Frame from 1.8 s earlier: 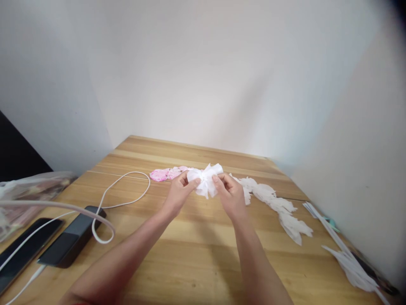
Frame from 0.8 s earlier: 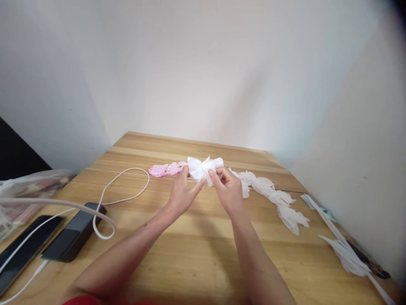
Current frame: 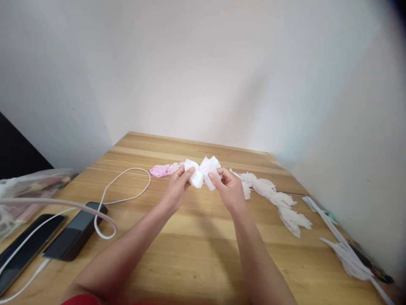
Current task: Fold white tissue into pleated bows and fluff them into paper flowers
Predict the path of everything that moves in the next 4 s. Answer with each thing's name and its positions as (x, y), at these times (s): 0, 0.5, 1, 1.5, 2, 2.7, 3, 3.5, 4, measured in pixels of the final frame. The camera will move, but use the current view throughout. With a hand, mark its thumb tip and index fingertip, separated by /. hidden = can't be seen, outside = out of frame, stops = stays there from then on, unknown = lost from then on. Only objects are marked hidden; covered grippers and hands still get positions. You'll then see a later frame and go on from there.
white pleated tissue flower: (202, 172) (204, 171) (207, 173) (206, 174) (209, 175) (206, 175) (208, 176) (210, 176) (205, 178)
left hand: (195, 168)/(198, 168) (198, 173)/(197, 172) (201, 177)/(202, 175) (201, 177)/(200, 177) (193, 167)/(202, 169) (203, 180)/(204, 171) (201, 177)/(205, 171) (202, 179)/(207, 172) (197, 173)/(199, 169)
right hand: (210, 174)/(211, 179) (212, 172)/(212, 179) (212, 172)/(213, 179) (208, 174)/(209, 176) (214, 171)/(217, 179) (205, 179)/(211, 187) (211, 174)/(214, 186) (209, 174)/(212, 181) (213, 172)/(211, 182)

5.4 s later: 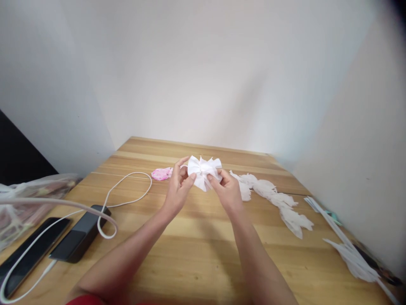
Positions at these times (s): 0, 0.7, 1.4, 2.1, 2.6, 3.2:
white pleated tissue flower: (204, 171) (203, 173) (212, 175) (209, 177) stops
left hand: (197, 175)/(189, 157) (200, 178)/(199, 177) (204, 179)/(201, 189) (203, 181)/(203, 179) (198, 180)/(200, 181) (201, 181)/(202, 182)
right hand: (209, 175)/(208, 176) (202, 178)/(207, 180) (215, 172)/(220, 184) (210, 174)/(218, 188) (205, 180)/(213, 191) (207, 179)/(215, 191)

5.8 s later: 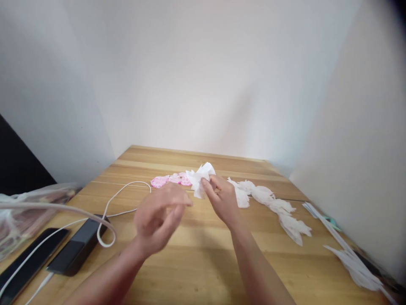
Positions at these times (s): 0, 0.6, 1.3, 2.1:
white pleated tissue flower: (200, 179) (196, 177) (203, 185) (200, 188)
left hand: (176, 208)/(179, 212) (191, 182)/(190, 190) (198, 186)/(190, 196) (192, 180)/(192, 198)
right hand: (205, 181)/(213, 193) (199, 184)/(197, 181) (207, 177)/(210, 190) (206, 178)/(213, 193)

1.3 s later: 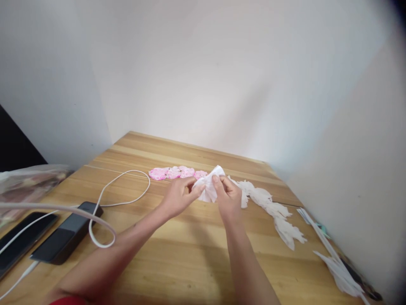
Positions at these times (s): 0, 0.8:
left hand: (203, 185)/(193, 194) (198, 178)/(195, 197)

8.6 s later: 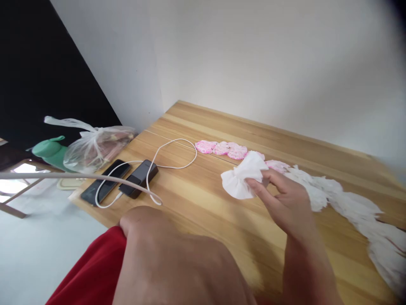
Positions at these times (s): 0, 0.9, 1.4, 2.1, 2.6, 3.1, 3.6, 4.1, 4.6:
white pleated tissue flower: (244, 176) (242, 175) (260, 171) (271, 179) (251, 178) (259, 173) (256, 166) (260, 173) (265, 173)
right hand: (249, 180)/(252, 183) (252, 179)/(253, 185) (271, 174)/(279, 190) (285, 182)/(288, 199) (265, 184)/(269, 201) (274, 174)/(279, 193) (262, 171)/(263, 177) (274, 171)/(277, 190) (263, 174)/(277, 190)

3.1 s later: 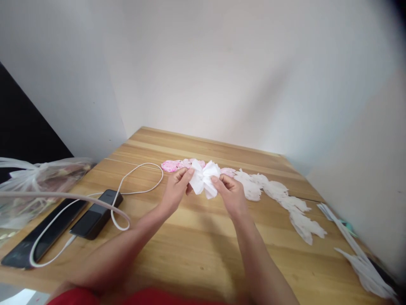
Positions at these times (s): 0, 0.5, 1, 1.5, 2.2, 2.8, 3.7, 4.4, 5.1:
white pleated tissue flower: (204, 179) (203, 174) (205, 179) (209, 178) (208, 182) (206, 181) (220, 184) (216, 186) (191, 183)
left hand: (195, 171)/(193, 181) (199, 168)/(196, 174) (198, 167)/(201, 171) (202, 179)/(202, 179) (203, 173)/(200, 177) (201, 172)/(198, 178) (213, 183)/(212, 175) (206, 188)/(208, 187) (196, 182)/(198, 181)
right hand: (212, 177)/(219, 190) (206, 177)/(209, 181) (212, 175)/(218, 188) (206, 178)/(218, 188) (216, 176)/(226, 193) (210, 177)/(217, 189) (220, 170)/(219, 179) (218, 173)/(220, 185) (218, 177)/(211, 165)

